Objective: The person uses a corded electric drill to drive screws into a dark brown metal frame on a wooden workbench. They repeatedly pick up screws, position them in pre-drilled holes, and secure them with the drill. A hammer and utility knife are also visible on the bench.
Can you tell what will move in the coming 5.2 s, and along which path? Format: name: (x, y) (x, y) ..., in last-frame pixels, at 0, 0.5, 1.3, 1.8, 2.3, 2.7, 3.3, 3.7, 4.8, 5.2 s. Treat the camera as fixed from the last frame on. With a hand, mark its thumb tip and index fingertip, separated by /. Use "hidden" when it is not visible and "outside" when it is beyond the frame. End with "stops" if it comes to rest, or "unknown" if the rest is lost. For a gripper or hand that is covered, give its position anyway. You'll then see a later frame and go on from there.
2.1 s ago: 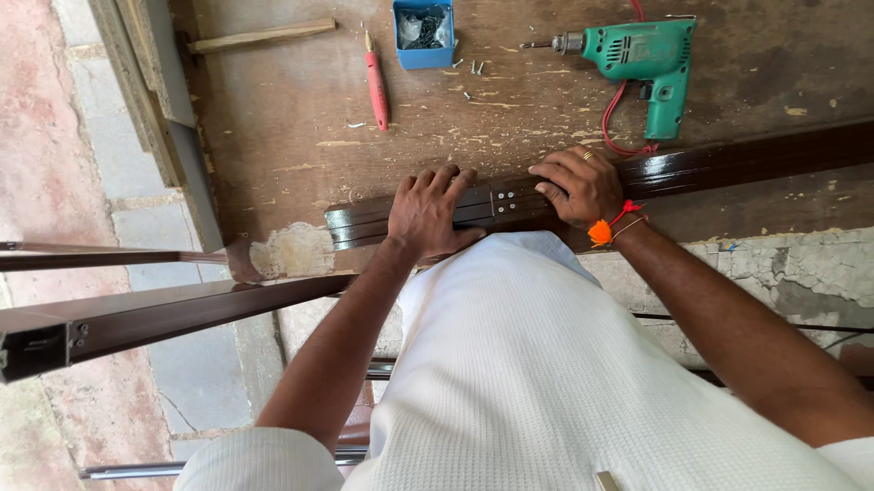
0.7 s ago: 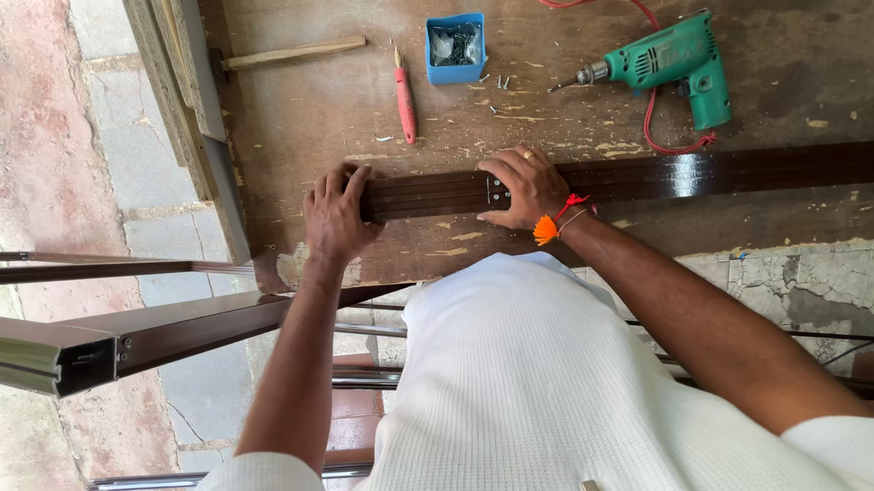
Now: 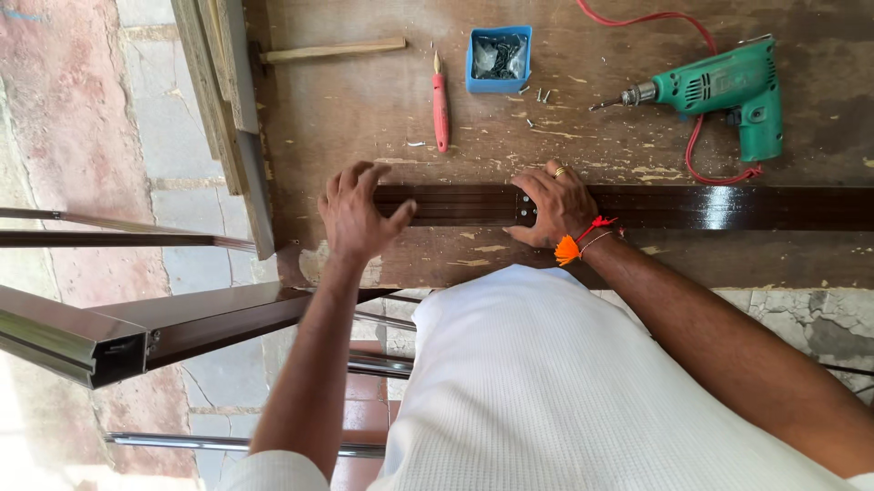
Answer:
long dark brown metal frame section: (628, 207) (622, 213) (614, 219) (619, 218) (597, 201) (645, 196) (646, 197) (646, 200) (643, 199) (653, 194)
wooden-handled hammer: (328, 50) (328, 50) (328, 50) (323, 68) (359, 125) (365, 109) (379, 110) (378, 131) stops
left hand: (407, 205)/(388, 168) (401, 87)/(374, 61) (371, 189)/(354, 192) (367, 189)/(357, 192) (369, 178)/(363, 181) (372, 116)/(345, 107) (382, 129)/(362, 92) (509, 228)/(517, 155) (530, 231)/(530, 171) (526, 230)/(529, 171)
right hand: (513, 230)/(517, 180) (510, 233)/(517, 184) (491, 219)/(494, 175) (371, 116)/(393, 97) (449, 186)/(451, 153) (550, 216)/(549, 159) (549, 222)/(547, 168) (543, 226)/(547, 171) (547, 224)/(547, 173) (552, 115)/(556, 102)

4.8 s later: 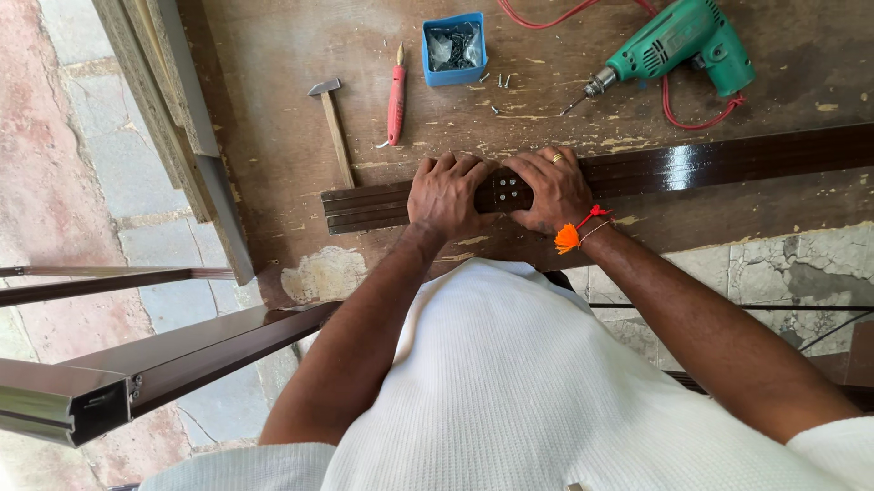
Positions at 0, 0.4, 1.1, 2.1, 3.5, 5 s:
green corded electric drill: (672, 42) (672, 42) (672, 42) (672, 42) (823, 49) (682, 191)
long dark brown metal frame section: (604, 177) (607, 172) (594, 175) (591, 185) (578, 187) (516, 189)
small silver screw: hidden (502, 82) (563, 56) hidden hidden hidden
left hand: (499, 222)/(491, 164) (495, 222)/(490, 163) (490, 222)/(485, 165) (490, 230)/(483, 166) (483, 226)/(475, 169) (434, 122)/(428, 106)
right hand: (517, 213)/(509, 164) (507, 106)/(509, 92) (565, 63)/(560, 62) (591, 126)/(562, 126) (778, 137)/(796, 27) (677, 231)/(701, 150)

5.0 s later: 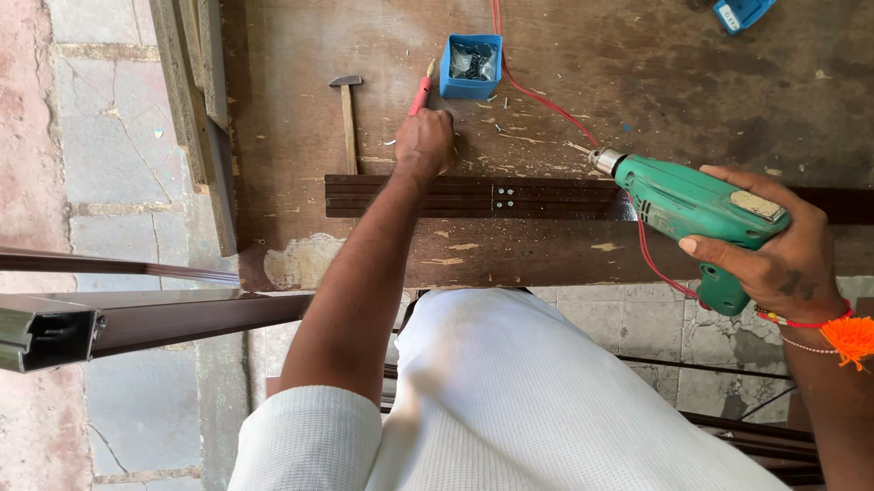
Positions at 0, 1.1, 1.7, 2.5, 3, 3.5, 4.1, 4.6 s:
green corded electric drill: (696, 207) (634, 232) (635, 233) (623, 218) (595, 206) (603, 190) (568, 188) (527, 162)
small silver screw: hidden (490, 155) (493, 160) (494, 177) (494, 180) (494, 184) (483, 187) hidden
left hand: (443, 142)/(438, 129) (474, 154)/(485, 158) (483, 151)/(493, 159) (491, 221)/(490, 166) stops
right hand: (687, 244)/(707, 178) (635, 272)/(646, 200) (636, 276)/(648, 202) (628, 259)/(633, 188) (610, 251)/(599, 179) (614, 232)/(607, 164) (584, 226)/(569, 162) (558, 191)/(521, 144)

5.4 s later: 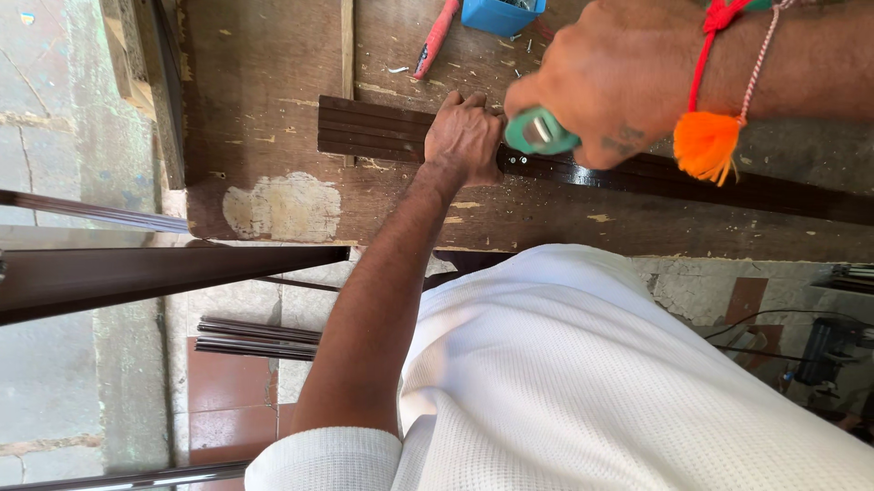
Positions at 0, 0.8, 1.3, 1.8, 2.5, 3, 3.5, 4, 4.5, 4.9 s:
green corded electric drill: (541, 132) (544, 135) (689, 161) (720, 228) (683, 224) (653, 225) (684, 213) (617, 198) (610, 186) (572, 193)
small silver screw: hidden hidden hidden hidden (465, 101) (479, 116) (530, 113) (511, 159) stops
left hand: (494, 180)/(482, 143) (490, 176)/(490, 133) (500, 175)/(496, 126) (496, 68)/(482, 76) (487, 96)/(495, 89) (487, 111)/(499, 114) (481, 171)/(483, 101) (470, 176)/(478, 118) (478, 171)/(481, 119) (481, 174)/(483, 122)
right hand: (592, 163)/(542, 126) (594, 162)/(533, 111) (680, 206)/(700, 123) (704, 260)/(736, 204) (673, 263)/(702, 197) (646, 269)/(671, 195) (672, 253)/(697, 178) (623, 239)/(623, 167) (620, 226)/(612, 155) (599, 229)/(558, 167)

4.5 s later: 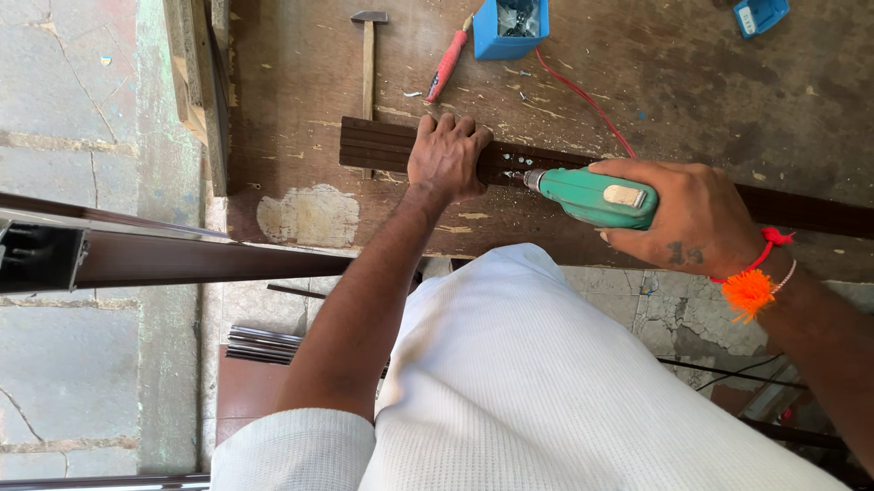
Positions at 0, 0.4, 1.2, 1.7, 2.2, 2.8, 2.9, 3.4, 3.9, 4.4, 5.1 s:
green corded electric drill: (595, 196) (559, 204) (522, 165) (527, 172) (606, 164) (717, 264) (714, 259) (677, 241) (627, 264) (626, 268) (609, 216)
small silver screw: hidden hidden hidden hidden hidden hidden hidden (465, 136) (469, 176) (478, 181) (518, 177)
left hand: (481, 189)/(482, 140) (483, 192)/(485, 143) (487, 193)/(484, 140) (487, 193)/(485, 140) (485, 183)/(479, 131) (501, 94)/(486, 88) (496, 92)/(487, 89) (470, 142)/(469, 124) (450, 169)/(467, 171) (458, 169)/(472, 173) (521, 184)/(488, 141)
right hand: (607, 234)/(595, 168) (585, 237)/(544, 180) (572, 184)/(513, 159) (574, 193)/(511, 149) (624, 210)/(600, 138) (705, 296)/(738, 236) (703, 296)/(735, 237) (671, 284)/(693, 217) (627, 312)/(643, 238) (625, 314)/(644, 241) (611, 252)/(620, 188)

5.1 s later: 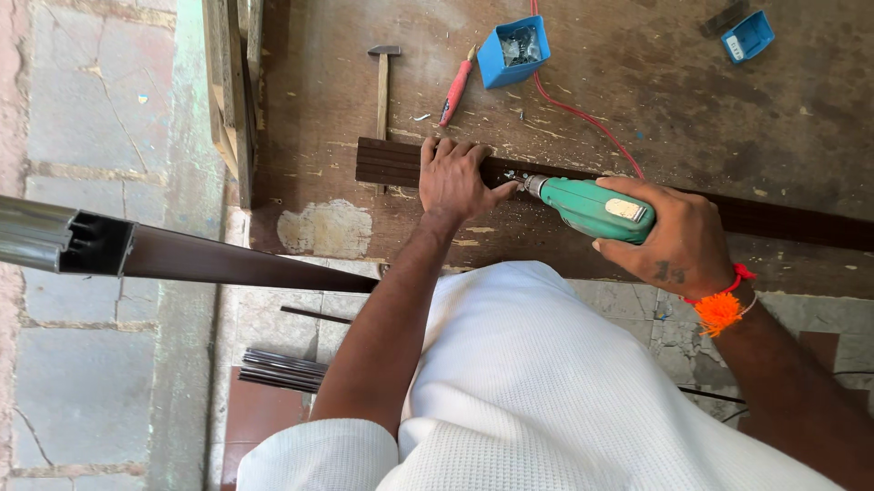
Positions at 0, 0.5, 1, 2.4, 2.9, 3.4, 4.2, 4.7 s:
green corded electric drill: (595, 209) (583, 192) (539, 138) (518, 150) (510, 154) (506, 164) (671, 254) (669, 245)
small silver screw: (509, 176) (512, 171) (516, 171) hidden hidden hidden (473, 175) (473, 175)
left hand: (516, 189)/(483, 151) (513, 194)/(485, 148) (492, 202)/(488, 152) (484, 200)/(484, 150) (479, 196)/(475, 144) (477, 197)/(473, 143) (500, 108)/(489, 98) (494, 107)/(491, 112)
right hand: (600, 243)/(604, 182) (593, 226)/(583, 166) (573, 165)/(525, 130) (555, 173)/(507, 136) (544, 173)/(512, 142) (540, 180)/(515, 149) (666, 292)/(690, 229) (658, 284)/(684, 221)

